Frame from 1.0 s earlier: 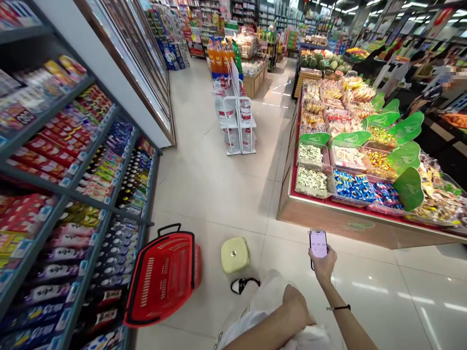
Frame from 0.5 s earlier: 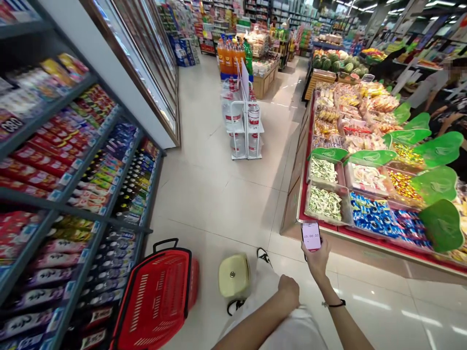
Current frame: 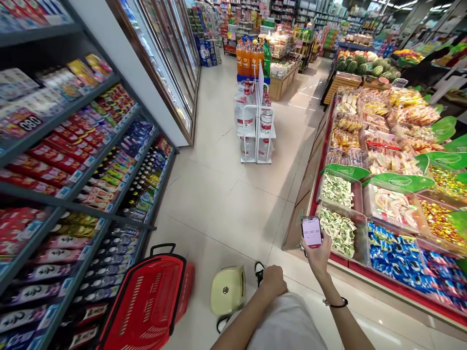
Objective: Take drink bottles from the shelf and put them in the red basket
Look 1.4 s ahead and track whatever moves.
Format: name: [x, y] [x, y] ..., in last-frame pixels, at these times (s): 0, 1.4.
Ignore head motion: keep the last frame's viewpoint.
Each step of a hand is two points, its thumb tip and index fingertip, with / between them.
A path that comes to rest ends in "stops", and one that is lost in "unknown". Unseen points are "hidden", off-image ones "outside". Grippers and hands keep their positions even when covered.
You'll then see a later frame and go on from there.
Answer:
smartphone: [312, 231] [316, 218]
right hand: [304, 237]/[319, 228] [311, 223]/[321, 222]

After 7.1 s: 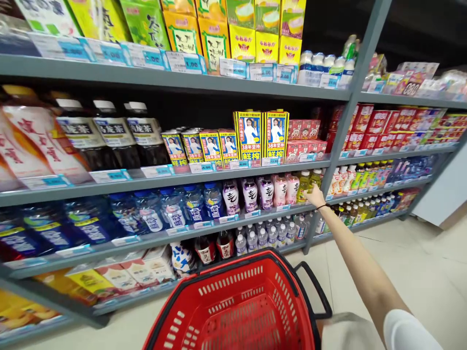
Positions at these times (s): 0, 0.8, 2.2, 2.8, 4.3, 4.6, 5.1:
yellow drink bottle with white cap: [314, 184] [324, 197] [220, 291] [219, 290] [207, 271] [209, 278] [201, 283]
right hand: [302, 190]/[306, 188] [318, 194]/[311, 191] [218, 321]/[220, 305] [225, 306]/[218, 312] [229, 284]/[211, 301] [217, 313]/[234, 286] [217, 305]/[219, 293]

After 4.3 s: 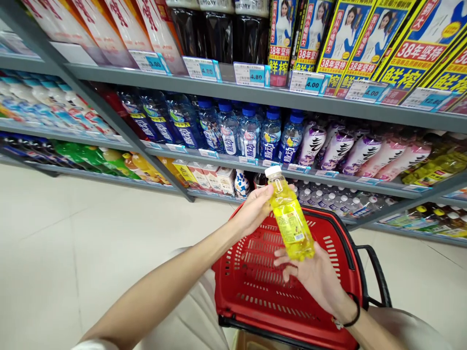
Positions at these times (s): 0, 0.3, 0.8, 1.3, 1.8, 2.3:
yellow drink bottle with white cap: [290, 216] [289, 222] [280, 223] [279, 228] [284, 223] [286, 215]
left hand: [274, 184]/[290, 185] [261, 176]/[285, 175] [268, 184]/[275, 182] [265, 180]/[277, 181] [260, 177]/[281, 185] [259, 174]/[279, 178]
right hand: [312, 240]/[287, 243] [291, 256]/[306, 239] [297, 252]/[291, 237] [291, 253]/[293, 231] [295, 250]/[305, 231] [302, 243]/[304, 227]

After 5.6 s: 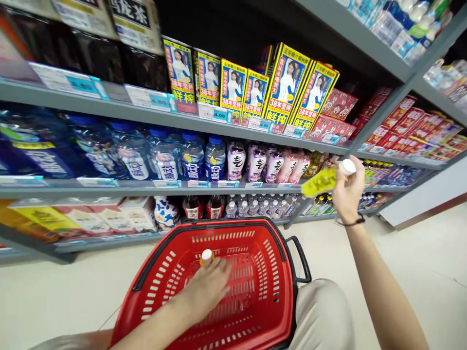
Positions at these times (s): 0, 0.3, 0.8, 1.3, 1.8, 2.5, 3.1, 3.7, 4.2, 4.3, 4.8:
yellow drink bottle with white cap: [326, 179] [254, 251] [227, 259] [223, 257] [228, 267] [212, 273] [211, 267] [214, 263] [210, 261] [211, 259] [208, 263]
right hand: [335, 171]/[344, 158] [278, 208]/[272, 194] [239, 250]/[216, 263] [237, 257]/[216, 280] [242, 260]/[213, 291] [229, 292]/[209, 293] [226, 297]/[224, 267] [227, 292]/[218, 285] [230, 282]/[224, 275] [230, 282]/[223, 281] [230, 278]/[220, 282]

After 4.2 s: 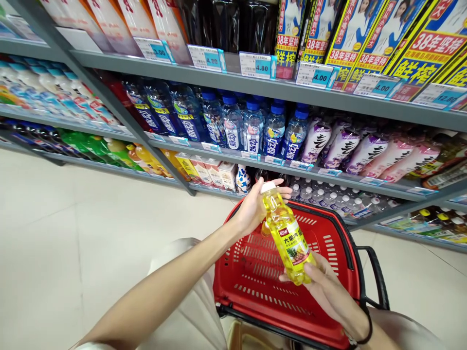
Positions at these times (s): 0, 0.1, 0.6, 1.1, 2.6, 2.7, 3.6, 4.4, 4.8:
yellow drink bottle with white cap: [287, 235] [289, 234] [285, 236] [288, 238] [282, 235] [283, 236] [282, 244] [276, 244] [278, 240]
left hand: [264, 176]/[284, 182] [265, 177]/[285, 182] [263, 175]/[283, 182] [264, 176]/[283, 181] [263, 181]/[274, 186] [262, 179]/[274, 186] [264, 184]/[270, 194] [259, 181]/[267, 190] [261, 183]/[268, 191]
right hand: [306, 265]/[297, 254] [306, 266]/[295, 259] [305, 260]/[292, 258] [311, 253]/[290, 259] [306, 255]/[294, 242] [308, 252]/[294, 240] [307, 263]/[288, 271] [299, 272]/[292, 244] [289, 277]/[294, 245]

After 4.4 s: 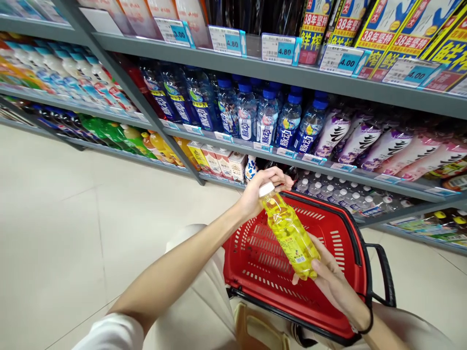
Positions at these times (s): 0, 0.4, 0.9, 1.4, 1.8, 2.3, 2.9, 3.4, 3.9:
yellow drink bottle with white cap: [290, 232] [291, 229] [298, 230] [307, 229] [307, 223] [303, 219] [310, 216] [310, 220] [294, 224]
left hand: [276, 170]/[283, 180] [278, 172]/[284, 181] [278, 173]/[283, 182] [279, 177]/[284, 185] [282, 177]/[284, 186] [295, 188]/[299, 171] [293, 182]/[296, 167] [315, 213]/[308, 204] [299, 226]/[296, 221]
right hand: [311, 261]/[304, 235] [299, 265]/[305, 236] [308, 255]/[321, 232] [338, 255]/[322, 255] [317, 251]/[332, 228] [323, 238]/[302, 243] [333, 243]/[305, 250] [326, 229]/[321, 244] [337, 254]/[340, 257]

